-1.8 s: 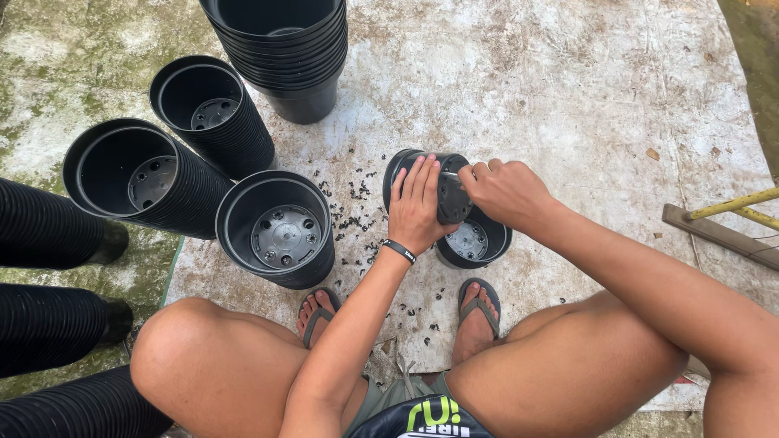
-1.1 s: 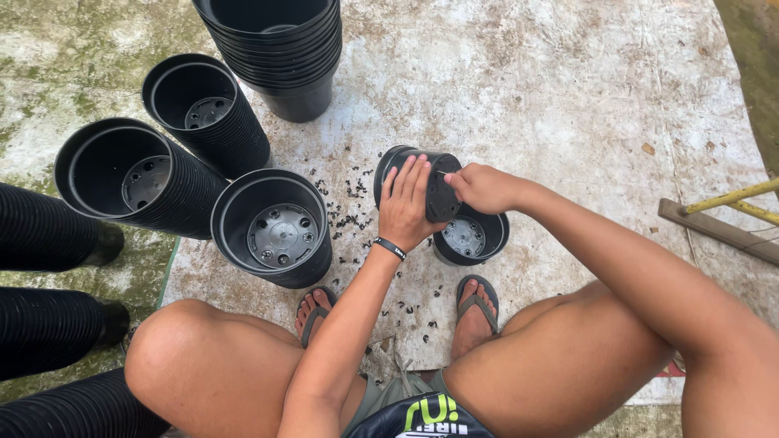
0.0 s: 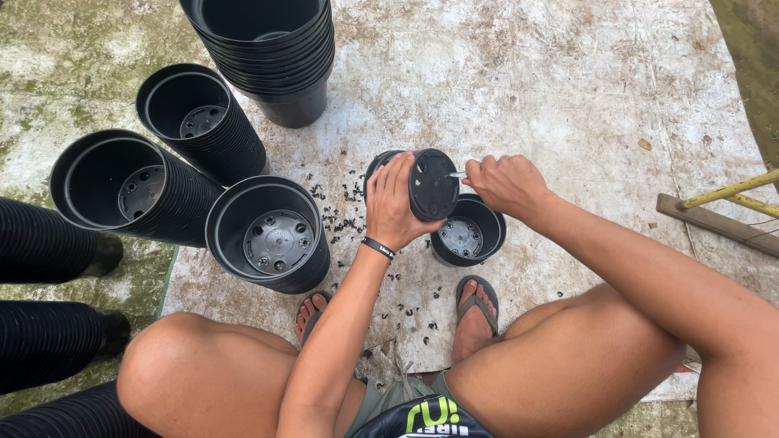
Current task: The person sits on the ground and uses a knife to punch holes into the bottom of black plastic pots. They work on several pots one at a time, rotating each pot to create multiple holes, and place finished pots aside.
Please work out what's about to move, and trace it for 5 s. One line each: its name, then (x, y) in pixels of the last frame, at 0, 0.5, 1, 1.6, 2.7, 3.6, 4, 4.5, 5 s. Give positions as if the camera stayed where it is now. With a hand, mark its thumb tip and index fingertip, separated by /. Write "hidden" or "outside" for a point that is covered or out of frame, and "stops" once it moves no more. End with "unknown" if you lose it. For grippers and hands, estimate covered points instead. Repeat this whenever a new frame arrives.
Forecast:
small knife: (465, 175) (482, 191) (478, 182) (481, 187) (478, 174) (448, 195) (442, 199) (440, 209) (439, 195)
black plastic pot: (414, 184) (422, 183) (420, 180) (417, 174) (398, 177) (417, 183) (411, 184) (408, 172) (400, 169)
left hand: (444, 217)/(412, 156) (439, 224)/(436, 165) (444, 217)/(434, 160) (439, 217)/(427, 164) (429, 201)/(377, 154) (441, 215)/(391, 151) (441, 215)/(397, 152) (433, 210)/(426, 156) (432, 205)/(405, 149)
right hand: (466, 181)/(493, 178) (476, 189)/(486, 209) (494, 180)/(503, 183) (473, 198)/(489, 213) (480, 174)/(480, 200) (454, 202)/(466, 194) (449, 203)/(462, 194) (441, 210)/(461, 230) (442, 203)/(454, 197)

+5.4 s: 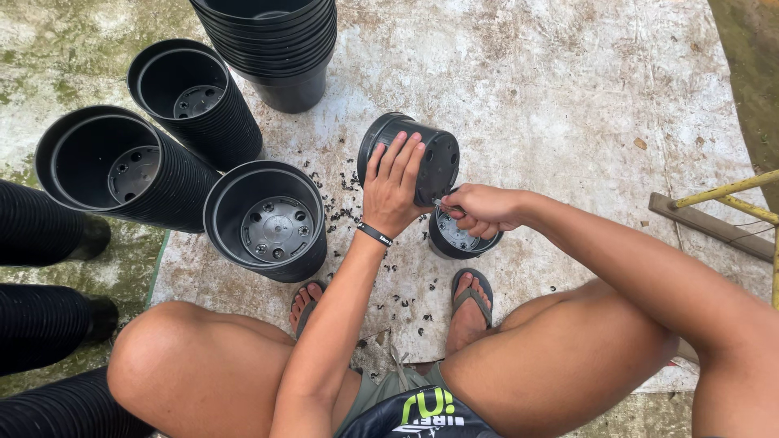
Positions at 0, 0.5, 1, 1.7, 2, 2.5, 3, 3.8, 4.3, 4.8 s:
small knife: (446, 204) (439, 208) (444, 202) (441, 199) (440, 192) (484, 151) (520, 177) (492, 180) (487, 180) (481, 192)
black plastic pot: (409, 159) (408, 168) (403, 162) (388, 146) (391, 157) (410, 157) (278, 156) (266, 218) stops
black plastic pot: (464, 234) (464, 234) (464, 234) (464, 234) (464, 234) (464, 234) (464, 234) (464, 234) (493, 220) (491, 221)
left hand: (434, 205)/(421, 146) (442, 202)/(416, 152) (442, 194)/(402, 150) (426, 180)/(389, 152) (429, 188)/(377, 144) (448, 194)/(376, 120) (367, 182)/(357, 145) (478, 261)/(461, 257) stops
right hand: (446, 209)/(456, 226) (431, 212)/(452, 226) (437, 208)/(437, 207) (440, 186)/(452, 210) (440, 193)/(463, 214) (477, 158)/(485, 171) (516, 185)/(526, 188) (490, 187)/(498, 187) (489, 193)/(496, 191) (490, 216)/(486, 198)

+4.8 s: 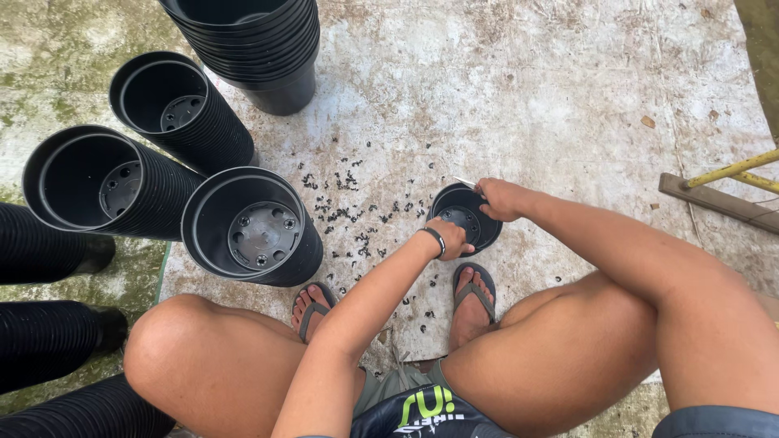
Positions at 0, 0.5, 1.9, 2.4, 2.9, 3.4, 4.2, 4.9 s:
small knife: (472, 185) (472, 180) (463, 142) (449, 167) (438, 174) (443, 176) (440, 173) (437, 180)
black plastic pot: (465, 218) (465, 223) (397, 184) (398, 191) (401, 209) (389, 201) (386, 193) (383, 186)
left hand: (473, 251)/(454, 251) (472, 258)/(455, 259) (387, 167)/(374, 152) (438, 220)/(399, 146) (441, 234)/(418, 155) (431, 227)/(423, 156) (431, 221)/(416, 153) (429, 217)/(421, 153)
right hand: (482, 209)/(477, 190) (490, 197)/(478, 186) (451, 154)/(480, 160) (447, 176)/(466, 169) (442, 181)/(450, 168) (437, 181)/(463, 181) (457, 178)/(464, 175) (437, 188)/(459, 189)

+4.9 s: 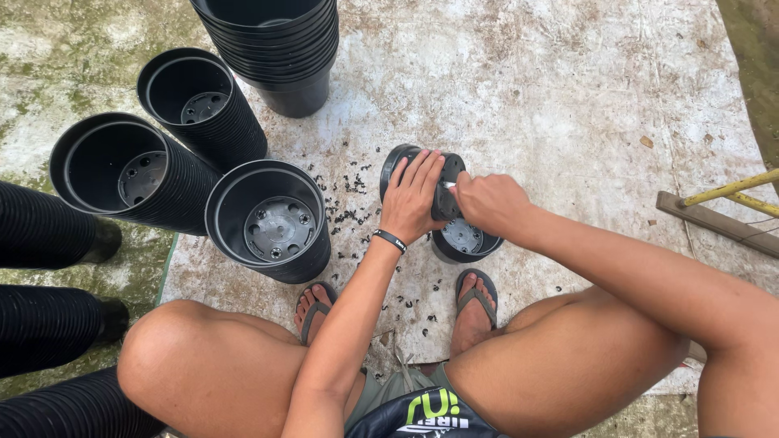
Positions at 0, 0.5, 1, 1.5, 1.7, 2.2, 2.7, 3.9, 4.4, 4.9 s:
small knife: (454, 185) (454, 196) (445, 203) (476, 172) (470, 170) (463, 172) (465, 185) (467, 180) (474, 184) (468, 187)
left hand: (444, 220)/(441, 158) (447, 227)/(447, 164) (446, 213)/(411, 170) (445, 215)/(398, 152) (447, 222)/(406, 154) (448, 230)/(417, 159) (442, 230)/(438, 167) (441, 224)/(432, 166) (443, 223)/(434, 175) (440, 214)/(420, 179)
right hand: (455, 192)/(475, 195) (449, 202)/(465, 213) (441, 192)/(449, 219) (481, 174)/(485, 181) (474, 178)/(481, 172) (470, 179)/(477, 169) (466, 188)/(481, 202) (471, 183)/(486, 185) (471, 177)/(484, 201) (465, 173)/(465, 196)

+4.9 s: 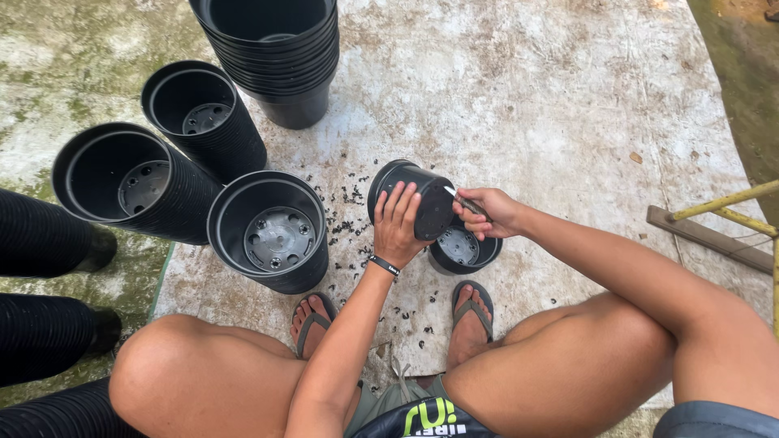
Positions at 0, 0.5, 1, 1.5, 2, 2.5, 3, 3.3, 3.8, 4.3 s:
small knife: (464, 201) (452, 192) (447, 184) (453, 190) (459, 185) (453, 186) (461, 204) (459, 197) (460, 195) (471, 206)
left hand: (437, 227)/(418, 193) (434, 232)/(405, 187) (439, 231)/(410, 186) (433, 231)/(416, 186) (430, 230)/(396, 185) (434, 233)/(413, 192) (437, 235)/(430, 198) (442, 234)/(427, 199) (441, 234)/(430, 198) (440, 233)/(425, 203)
right hand: (461, 188)/(461, 210) (459, 200)/(464, 198) (446, 190)/(472, 188) (454, 185)/(476, 204) (460, 190)/(473, 194) (452, 194)/(467, 191) (461, 186)/(475, 210) (459, 190)/(474, 215) (463, 197)/(474, 211) (469, 201)/(484, 215)

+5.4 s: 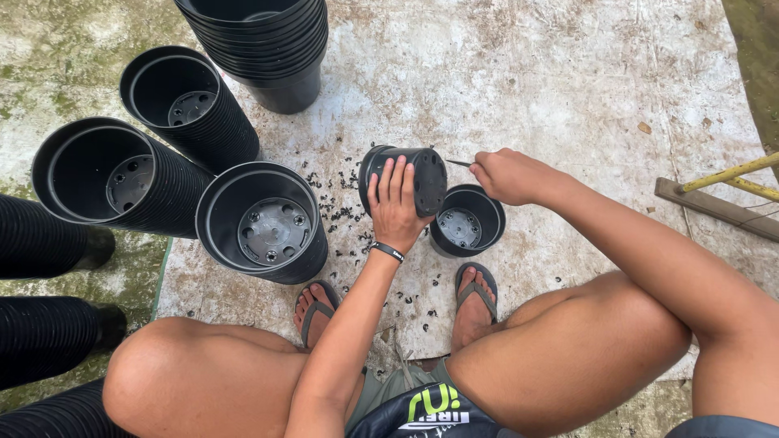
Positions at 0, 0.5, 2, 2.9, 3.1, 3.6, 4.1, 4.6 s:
small knife: (467, 164) (458, 171) (484, 143) (475, 134) (462, 159) (469, 164) (469, 163) (488, 148)
black plastic pot: (403, 181) (413, 191) (420, 188) (437, 188) (432, 205) (432, 211) (426, 211) (432, 197)
left hand: (434, 210)/(408, 166) (442, 217)/(426, 174) (454, 213)/(408, 163) (441, 196)/(434, 163) (456, 199)/(450, 165) (466, 206)/(462, 176) (460, 206)/(460, 182) (457, 200)/(460, 183)
right hand: (472, 169)/(484, 177) (467, 187)/(480, 191) (476, 160)/(496, 164) (474, 223)/(462, 132) (470, 246)/(445, 148) (480, 256)/(461, 172) (473, 256)/(457, 173) (477, 243)/(452, 129)

